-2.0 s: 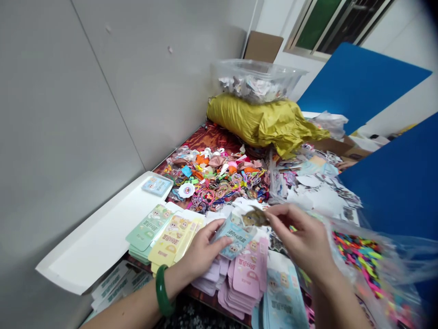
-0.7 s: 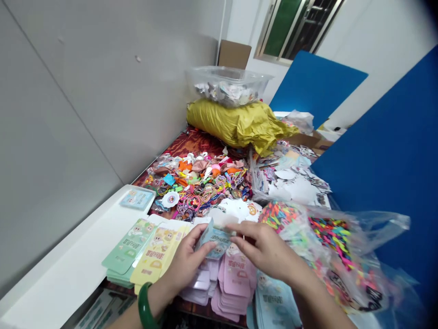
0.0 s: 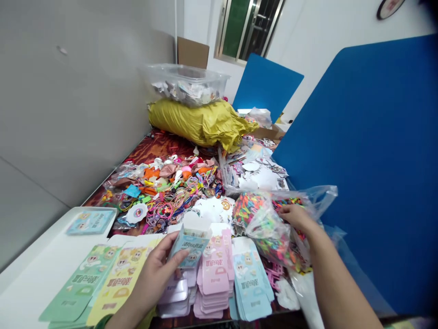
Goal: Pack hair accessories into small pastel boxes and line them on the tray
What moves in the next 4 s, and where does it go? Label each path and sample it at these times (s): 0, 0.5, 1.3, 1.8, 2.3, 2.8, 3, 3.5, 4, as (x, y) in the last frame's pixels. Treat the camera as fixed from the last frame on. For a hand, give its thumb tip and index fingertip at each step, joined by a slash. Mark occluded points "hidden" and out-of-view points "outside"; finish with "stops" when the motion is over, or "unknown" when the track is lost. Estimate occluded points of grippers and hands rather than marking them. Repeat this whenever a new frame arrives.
light blue small box: (190, 248) (192, 246) (193, 250) (208, 253) (199, 261) (189, 263) (181, 258) (180, 255) (186, 259)
dark brown hair tie: hidden hidden hidden hidden hidden hidden (207, 194) (205, 184) (190, 241)
left hand: (188, 247)/(185, 232) (191, 248)/(188, 233) (190, 250)/(188, 234) (204, 258)/(205, 239) (198, 267)/(200, 247) (185, 272)/(189, 251) (178, 264)/(182, 245) (178, 258)/(182, 241) (184, 264)/(187, 245)
right hand: (281, 215)/(280, 217) (284, 208)/(285, 210) (287, 202)/(288, 203) (223, 221)/(221, 223) (209, 210)/(208, 214) (210, 195)/(210, 196) (211, 193)/(211, 194) (208, 184)/(212, 188) (187, 221)/(187, 223)

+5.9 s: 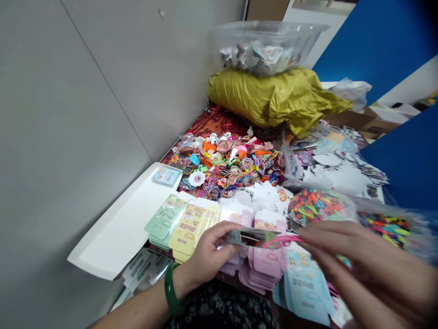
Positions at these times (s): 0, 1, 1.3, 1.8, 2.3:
light blue small box: (250, 240) (255, 229) (276, 241) (279, 243) (280, 243)
pink hair clip: (279, 241) (253, 228) (274, 241) (279, 248) hidden
left hand: (242, 247)/(245, 230) (250, 238)/(251, 223) (270, 249)/(273, 231) (276, 236)/(279, 225) (277, 244)/(281, 232)
right hand: (324, 253)/(303, 241) (293, 241)/(285, 231) (296, 246)/(286, 241) (297, 243)/(285, 240) (291, 245)/(283, 239)

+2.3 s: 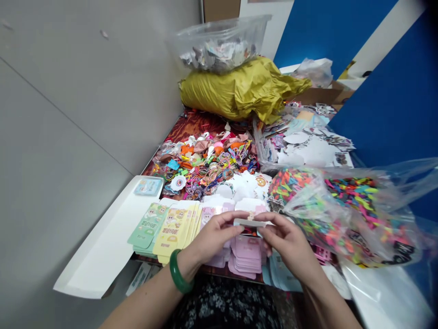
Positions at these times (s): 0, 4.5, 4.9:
light blue small box: (250, 227) (126, 176) (105, 182)
light blue small box: (149, 186) (121, 175) (100, 178)
left hand: (245, 229)/(250, 217) (129, 183)/(129, 171) (105, 188)/(107, 174)

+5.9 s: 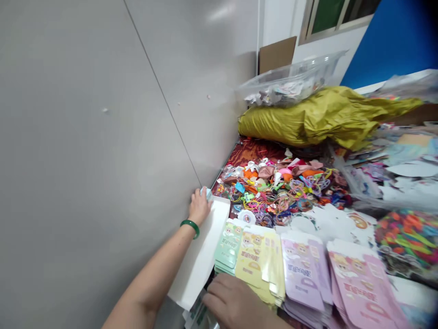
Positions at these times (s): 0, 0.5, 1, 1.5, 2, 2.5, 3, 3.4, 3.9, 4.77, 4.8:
light blue small box: (416, 300) outside outside outside outside (344, 231) (311, 253) (289, 254) (332, 300) (376, 270) (376, 269)
left hand: (211, 200)/(206, 187) (237, 188)/(231, 174) (339, 250)/(330, 236) unknown

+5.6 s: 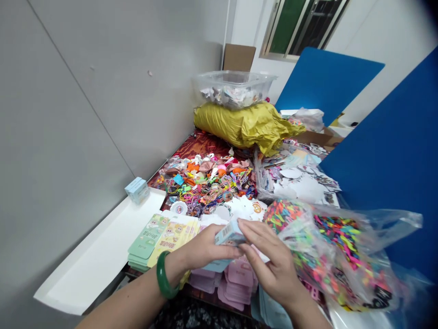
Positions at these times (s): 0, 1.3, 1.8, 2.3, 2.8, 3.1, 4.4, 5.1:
light blue small box: (228, 241) hidden (231, 228) (211, 220) (197, 213) (199, 213) (198, 213) (223, 223)
grey printed cutout card: hidden (277, 173) (248, 208) hidden hidden hidden hidden hidden
green printed cutout card: hidden hidden hidden hidden hidden hidden (226, 206) (237, 204)
right hand: (245, 249)/(236, 227) (273, 166)/(274, 169) (258, 204)/(257, 197) (252, 207)/(251, 210) (224, 211)/(220, 208) (228, 212)/(223, 206) (231, 210)/(229, 211) (247, 205)/(246, 208)

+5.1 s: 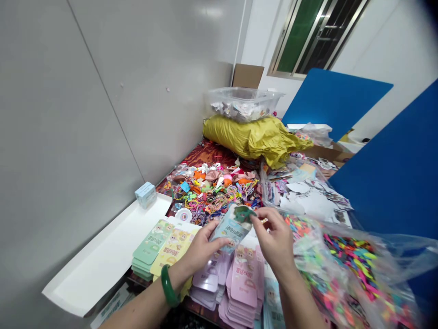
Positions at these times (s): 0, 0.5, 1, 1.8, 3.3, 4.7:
light blue small box: (229, 233) (239, 241) (229, 238) (231, 240) (236, 257) (203, 227)
left hand: (230, 239)/(229, 226) (238, 249)/(237, 235) (230, 237)/(227, 225) (233, 240)/(231, 228) (235, 265)/(236, 252) (201, 232)/(203, 225)
right hand: (254, 216)/(253, 219) (250, 234)/(244, 235) (346, 259)/(348, 262) (353, 241)/(358, 251) (249, 205)/(249, 211) (207, 209)/(209, 214)

